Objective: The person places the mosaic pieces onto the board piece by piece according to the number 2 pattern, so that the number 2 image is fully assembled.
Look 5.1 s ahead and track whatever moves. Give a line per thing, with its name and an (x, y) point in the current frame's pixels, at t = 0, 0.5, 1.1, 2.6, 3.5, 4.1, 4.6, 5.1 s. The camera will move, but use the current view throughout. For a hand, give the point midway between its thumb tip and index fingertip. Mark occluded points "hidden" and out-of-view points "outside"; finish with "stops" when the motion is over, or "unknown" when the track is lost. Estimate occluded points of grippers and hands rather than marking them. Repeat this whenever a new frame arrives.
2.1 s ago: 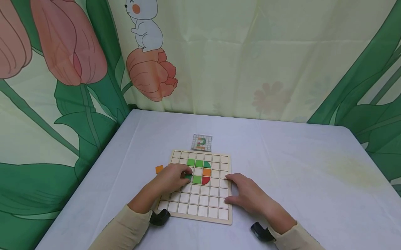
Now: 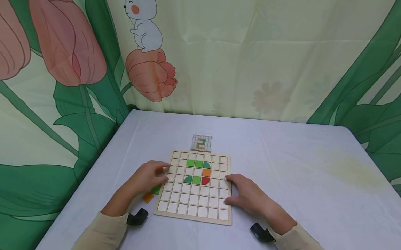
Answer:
orange square tile: (159, 169) (159, 169) (159, 170) (157, 170) (164, 172) (171, 178) (179, 183) (182, 187)
left hand: (172, 173) (161, 170) (160, 170) (159, 171) (168, 174) (175, 180) (181, 185) (185, 188)

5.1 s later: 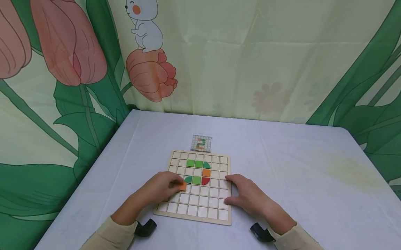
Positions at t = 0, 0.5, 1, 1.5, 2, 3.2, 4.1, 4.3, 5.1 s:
left hand: (185, 188) (185, 189) (184, 188) (186, 189) (187, 190) (185, 182) (165, 180) (162, 181) (160, 180)

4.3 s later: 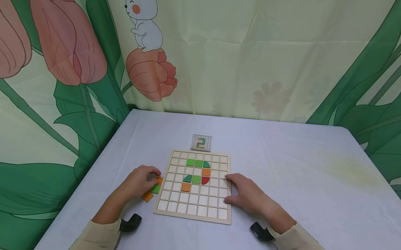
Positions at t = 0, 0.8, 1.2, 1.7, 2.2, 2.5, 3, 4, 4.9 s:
orange square tile: (159, 181) (159, 178) (160, 177) (160, 175) (159, 174) (160, 173) (162, 173) (173, 187) (179, 196)
left hand: (162, 180) (160, 179) (160, 178) (161, 175) (161, 175) (161, 175) (163, 175) (173, 188) (180, 196)

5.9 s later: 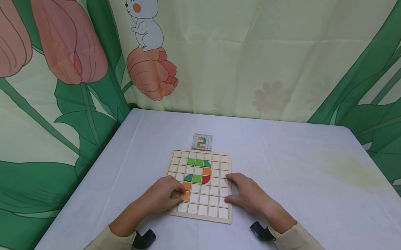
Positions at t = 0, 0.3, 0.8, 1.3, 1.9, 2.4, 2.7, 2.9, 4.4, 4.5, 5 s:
light green square tile: (157, 188) (157, 188) (157, 188) (157, 188) (157, 188) (157, 188) (157, 188) (157, 188) (156, 181) (157, 181) (163, 180)

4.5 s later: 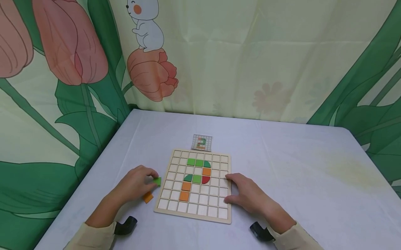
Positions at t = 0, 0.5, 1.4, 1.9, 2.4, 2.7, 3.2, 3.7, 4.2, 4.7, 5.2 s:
light green square tile: (157, 181) (163, 180) (184, 187) (191, 195) (194, 197) stops
left hand: (159, 184) (165, 183) (187, 189) (195, 196) (197, 198) (198, 199) (198, 199) (197, 197) (186, 193) (166, 193) (155, 196)

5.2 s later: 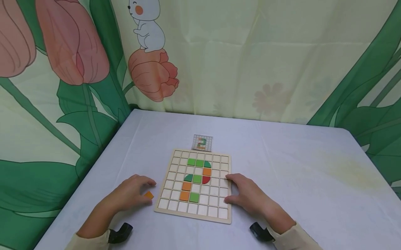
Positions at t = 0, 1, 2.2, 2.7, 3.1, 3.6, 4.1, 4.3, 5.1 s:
orange square tile: (148, 196) (150, 191) (163, 188) (175, 192) (189, 197) (202, 199) stops
left hand: (156, 196) (154, 193) (166, 190) (179, 194) (195, 199) (207, 201) (212, 202) (212, 201) (209, 200)

